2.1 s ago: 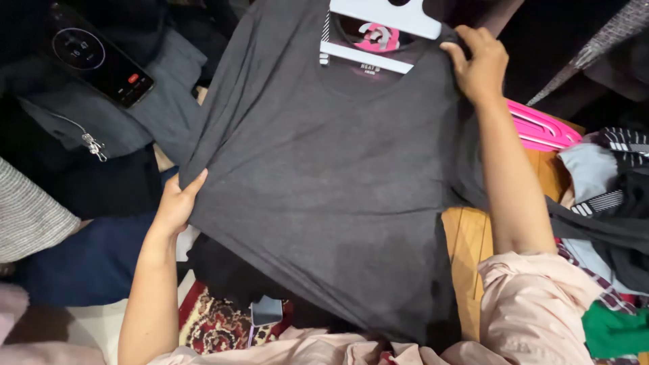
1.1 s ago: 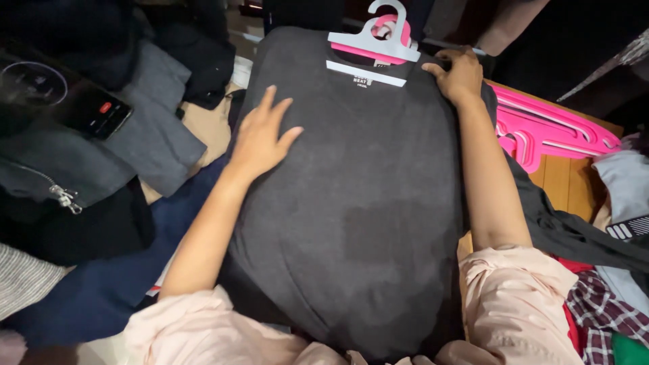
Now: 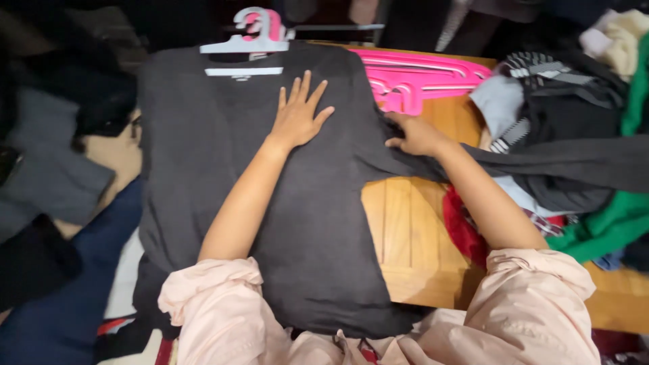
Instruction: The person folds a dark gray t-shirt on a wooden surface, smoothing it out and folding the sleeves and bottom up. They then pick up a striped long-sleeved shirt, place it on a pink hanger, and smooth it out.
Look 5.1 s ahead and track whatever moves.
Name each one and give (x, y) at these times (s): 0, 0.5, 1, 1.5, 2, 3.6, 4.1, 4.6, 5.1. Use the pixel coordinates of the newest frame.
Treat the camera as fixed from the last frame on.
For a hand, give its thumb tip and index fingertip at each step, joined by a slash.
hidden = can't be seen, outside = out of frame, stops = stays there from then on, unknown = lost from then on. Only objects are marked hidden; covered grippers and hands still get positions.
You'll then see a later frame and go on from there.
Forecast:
dark gray long-sleeved shirt with white hanger: (269, 182) (255, 177) (261, 173) (252, 169) (249, 169) (241, 167) (261, 172) (262, 174) (270, 184)
left hand: (332, 109)/(324, 83) (365, 115)/(365, 86) (430, 145)/(433, 117) (410, 93)/(407, 98) (376, 94)/(366, 107) (386, 131)/(386, 110) (517, 174)/(525, 120) (420, 110)/(441, 83) (270, 91)/(286, 73)
right hand: (387, 143)/(384, 116) (450, 169)/(455, 152) (486, 141)/(483, 136) (544, 165)/(548, 159) (626, 152)/(623, 148) outside (500, 136)/(509, 132) (437, 163)/(444, 170) (418, 159)/(419, 162)

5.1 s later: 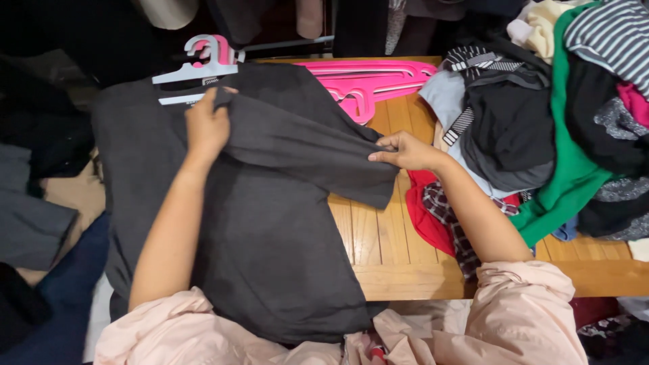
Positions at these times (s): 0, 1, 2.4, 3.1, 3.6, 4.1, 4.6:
dark gray long-sleeved shirt with white hanger: (233, 198) (232, 203) (235, 197) (232, 200) (235, 203) (251, 201) (252, 198)
left hand: (221, 108)/(234, 89) (71, 184)/(69, 171) (153, 181)/(139, 167) (158, 300)/(141, 302) (158, 289)/(156, 273) (73, 172)/(93, 182) (162, 171)/(155, 171)
right hand: (375, 155)/(376, 158) (285, 152)/(298, 146) (297, 119)/(298, 97) (343, 252)/(345, 236) (360, 215)/(360, 209) (362, 76)/(366, 80) (332, 101)/(340, 91)

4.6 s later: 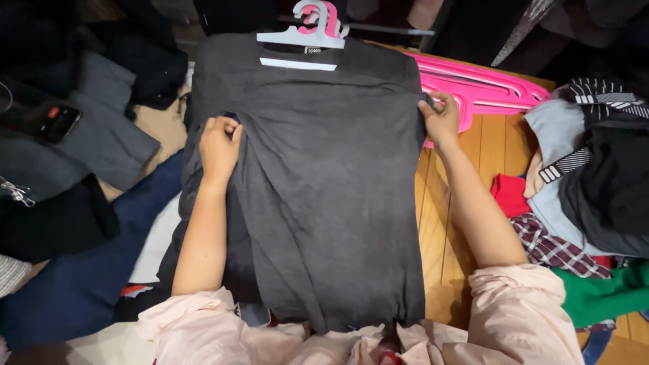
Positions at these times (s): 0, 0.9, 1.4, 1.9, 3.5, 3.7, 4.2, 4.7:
dark gray long-sleeved shirt with white hanger: (314, 177) (320, 174) (317, 144) (316, 143) (298, 199) (303, 184) (304, 181) (307, 179)
left hand: (239, 128)/(234, 126) (203, 122)/(198, 120) (218, 104)/(207, 95) (221, 140)/(203, 140) outside (84, 216)/(82, 218) (207, 156)/(200, 150) (207, 147)/(201, 151)
right hand: (421, 102)/(432, 93) (460, 119)/(457, 121) (441, 94)/(443, 95) (422, 150)/(430, 141) (384, 316)/(405, 308) (391, 250)/(407, 250) (396, 199)/(413, 199) (406, 203)/(414, 209)

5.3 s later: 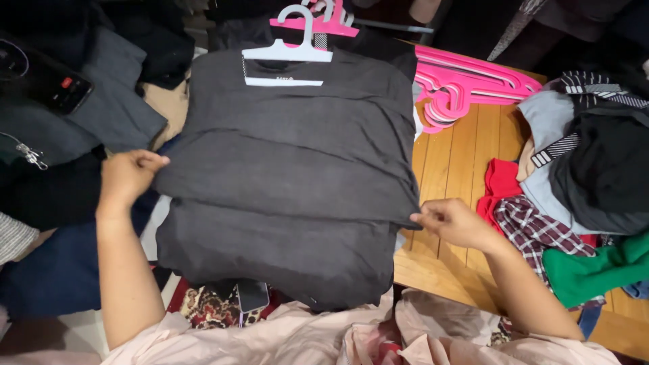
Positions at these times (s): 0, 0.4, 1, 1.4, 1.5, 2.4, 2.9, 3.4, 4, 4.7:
dark gray long-sleeved shirt with white hanger: (292, 177) (299, 172) (311, 156) (313, 149) (313, 130) (313, 124) (312, 126) (314, 134) (310, 134) (330, 132)
left hand: (166, 160)/(162, 162) (216, 92)/(213, 83) (233, 64)/(232, 48) (243, 67)/(239, 45) (237, 41)/(232, 23) (277, 13)/(270, 5) (276, 84)/(276, 83) (229, 54)/(230, 52) (286, 72)/(274, 54) (287, 85)/(269, 66)
right hand: (412, 218)/(439, 227) (399, 133)/(408, 133) (366, 66)/(375, 57) (369, 53)/(379, 43) (382, 35)/(393, 21) (387, 30)/(401, 35) (362, 109)/(362, 104) (381, 85)/(377, 81) (376, 98)/(383, 84) (393, 161)/(394, 132)

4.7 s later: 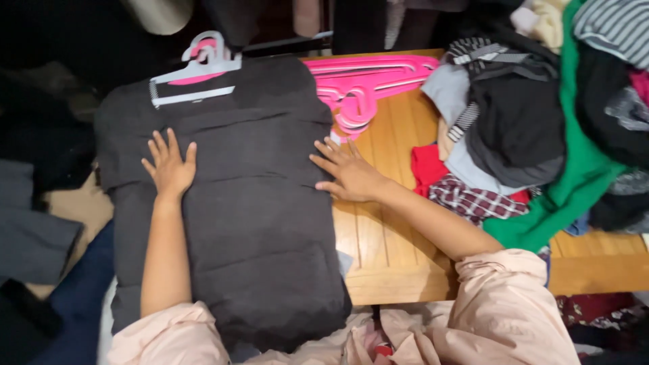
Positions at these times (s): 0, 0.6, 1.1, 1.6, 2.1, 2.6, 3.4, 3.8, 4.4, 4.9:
striped long-sleeved shirt: (619, 30) (619, 30) (619, 30) (619, 30) outside outside (435, 180) (372, 202) (362, 198) (352, 191)
left hand: (194, 145)/(170, 131) (405, 122)/(412, 84) (585, 81)/(621, 50) (613, 44)/(629, 29) (602, 30)/(622, 20) (509, 73)/(487, 58) (338, 93)/(330, 86) (286, 115)/(278, 117) (304, 111)/(297, 101) (248, 105)/(241, 98)
right hand: (318, 187)/(311, 157) (518, 118)/(537, 94) outside outside outside (574, 179)/(593, 181) (377, 237)/(384, 231) (319, 276)/(322, 261) (404, 114)/(406, 98) (409, 108)/(413, 100)

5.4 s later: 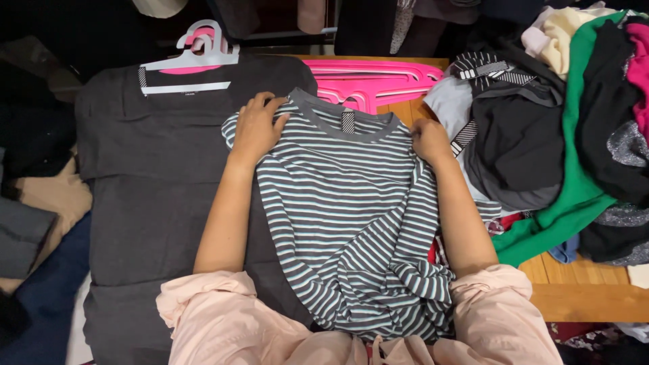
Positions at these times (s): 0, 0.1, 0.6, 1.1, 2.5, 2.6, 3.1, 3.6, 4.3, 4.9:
striped long-sleeved shirt: (345, 208) (344, 208) (349, 213) (350, 223) (347, 216) (345, 214) stops
pink plastic hanger: (367, 79) (367, 79) (367, 79) (367, 79) (368, 72) (369, 64) (342, 42) (315, 127) (365, 89) (394, 96)
left hand: (286, 116)/(285, 101) (286, 117)/(284, 100) (323, 124)/(311, 128) (295, 117)/(295, 116) (294, 126)/(302, 111) (294, 126)/(301, 111) (290, 122)/(295, 100) (290, 122)/(297, 102) (289, 114)/(293, 103) (282, 115)/(285, 93)
right hand: (412, 134)/(410, 128) (411, 135)/(412, 122) (358, 159)/(357, 149) (355, 163)/(357, 158) (388, 91)/(391, 85) (385, 87)/(389, 82) (393, 82)/(395, 77) (372, 114)/(377, 110) (395, 109)/(407, 118) (421, 115)/(428, 128)

